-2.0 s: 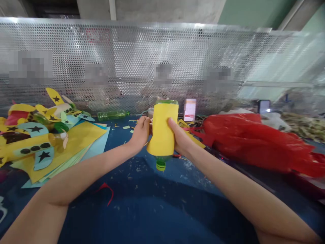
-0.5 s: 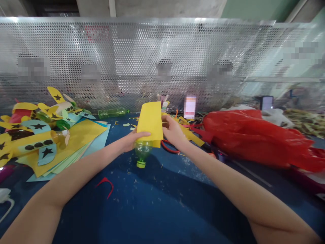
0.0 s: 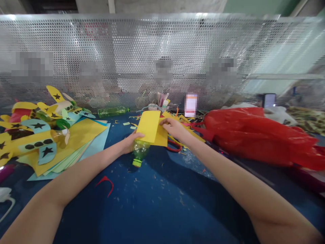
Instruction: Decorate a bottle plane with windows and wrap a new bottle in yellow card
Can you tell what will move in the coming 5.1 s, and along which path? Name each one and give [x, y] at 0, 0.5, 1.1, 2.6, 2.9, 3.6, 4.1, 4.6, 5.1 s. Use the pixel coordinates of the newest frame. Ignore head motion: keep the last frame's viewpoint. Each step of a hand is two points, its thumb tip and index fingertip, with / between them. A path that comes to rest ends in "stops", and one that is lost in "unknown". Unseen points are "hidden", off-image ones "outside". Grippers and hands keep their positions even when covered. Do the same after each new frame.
green plastic bottle: [145, 138] [143, 137] [141, 139] [151, 138] [149, 162] [110, 197] [119, 187] [140, 141] [137, 144]
yellow card sheet: [151, 127] [151, 128] [147, 134] [153, 138] [152, 145] [151, 142] [156, 137] [150, 140] [150, 138]
left hand: [146, 135]/[149, 131] [144, 132]/[150, 135] [134, 120]/[150, 131] [137, 111]/[148, 128] [132, 121]/[142, 128] [134, 124]/[136, 129] [137, 142]/[139, 139] [129, 122]/[132, 129] [143, 135]/[141, 141]
right hand: [163, 125]/[160, 125] [160, 128]/[156, 107] [156, 136]/[146, 131] [156, 128]/[152, 121] [149, 135]/[148, 131] [125, 228]/[106, 211] [134, 236]/[115, 191] [152, 151]/[146, 138] [142, 170]/[141, 155]

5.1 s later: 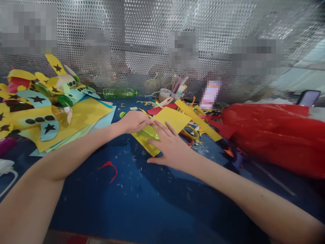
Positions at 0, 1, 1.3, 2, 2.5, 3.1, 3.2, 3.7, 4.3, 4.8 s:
green plastic bottle: [145, 131] [156, 129] [156, 130] [155, 127] [155, 126] [155, 128] [154, 128] [158, 113] [150, 104] [153, 118]
yellow card sheet: [162, 127] [161, 132] [162, 132] [158, 127] [158, 126] [159, 131] [155, 129] [161, 115] [160, 105] [160, 122]
left hand: [154, 122]/[149, 128] [155, 133]/[157, 115] [156, 129]/[154, 119] [154, 111]/[147, 108] [151, 114]/[149, 104] [153, 126]/[152, 117] [153, 125]/[152, 118] [152, 103]/[144, 114] [155, 109]/[158, 102] [155, 116]/[155, 109]
right hand: [148, 160]/[149, 144] [169, 124]/[171, 128] [170, 123]/[171, 126] [163, 124]/[168, 122] [165, 121]/[165, 114] [166, 117]/[163, 118] [154, 134]/[157, 124] [164, 125]/[168, 109] [168, 117]/[171, 99] [167, 117]/[167, 112]

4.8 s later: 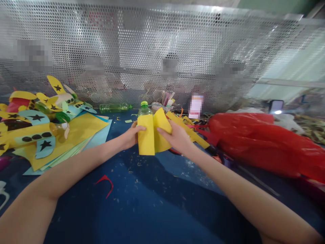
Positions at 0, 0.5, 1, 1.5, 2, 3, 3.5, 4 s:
green plastic bottle: [146, 130] [146, 129] [145, 127] [150, 131] [149, 137] [148, 145] [149, 141] [150, 142]
yellow card sheet: [152, 134] [152, 132] [151, 136] [152, 142] [150, 143] [148, 147] [150, 144] [153, 147]
right hand: [158, 129]/[158, 124] [155, 133]/[155, 127] [156, 129]/[154, 126] [159, 131]/[154, 120] [157, 132]/[140, 136] [152, 135]/[136, 142] [152, 135]/[148, 132] [164, 135]/[146, 132]

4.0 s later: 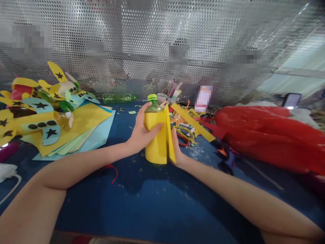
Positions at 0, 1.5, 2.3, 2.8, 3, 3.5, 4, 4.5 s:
green plastic bottle: [155, 132] [150, 130] [153, 130] [162, 128] [162, 141] [157, 145] [155, 139] [154, 139]
yellow card sheet: [158, 138] [154, 136] [155, 137] [164, 129] [164, 143] [160, 146] [157, 139] [156, 139]
left hand: [162, 123]/[152, 104] [155, 119]/[144, 103] [146, 117]/[147, 102] [153, 117]/[141, 92] [150, 150]/[162, 120] [150, 156]/[160, 134] [151, 145]/[156, 130] [150, 137]/[154, 128]
right hand: [171, 125]/[150, 123] [167, 123]/[148, 120] [151, 137]/[158, 117] [160, 124]/[157, 114] [164, 142]/[156, 126] [163, 145]/[157, 133] [164, 139]/[163, 127] [167, 134]/[162, 130]

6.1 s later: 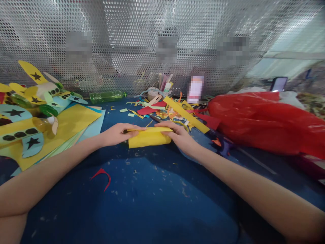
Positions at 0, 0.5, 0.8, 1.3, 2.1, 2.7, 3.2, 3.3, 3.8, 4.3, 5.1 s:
green plastic bottle: [147, 138] [147, 138] [147, 137] [146, 134] [145, 134] [143, 134] [139, 136] [138, 137] [138, 136] [139, 135] [142, 135]
yellow card sheet: [149, 138] [149, 138] [149, 137] [148, 134] [147, 133] [145, 132] [140, 138] [140, 139] [139, 139] [140, 136] [145, 134]
blue hot glue gun: [224, 145] [224, 145] [224, 145] [226, 144] [258, 125] [174, 149] [157, 137] [155, 136] [151, 135] [156, 132] [174, 129]
right hand: [162, 131]/[155, 126] [162, 131]/[157, 130] [164, 134]/[157, 126] [214, 144]/[235, 158] [227, 135]/[232, 132] [165, 153]/[166, 162] [150, 141]/[155, 152] [148, 141]/[154, 152] [145, 141]/[155, 153] [150, 137]/[156, 145] [165, 132]/[170, 141]

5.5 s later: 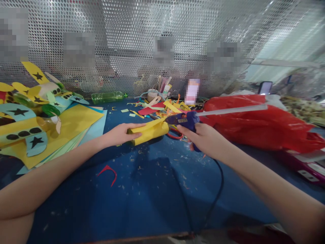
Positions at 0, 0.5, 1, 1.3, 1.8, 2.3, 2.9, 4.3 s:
yellow card sheet: [149, 132] [149, 132] [149, 132] [147, 134] [143, 138] [143, 137] [146, 134] [147, 133]
blue hot glue gun: [186, 122] [177, 122] [181, 119] [168, 124] [156, 128] [158, 127] [171, 127] [174, 126]
right hand: [176, 127]/[184, 136] [168, 128]/[174, 136] [172, 125]/[176, 133] [159, 130]/[168, 140] [149, 134]/[153, 143] [152, 134]/[157, 142] [162, 133]/[173, 145] [165, 132]/[172, 143]

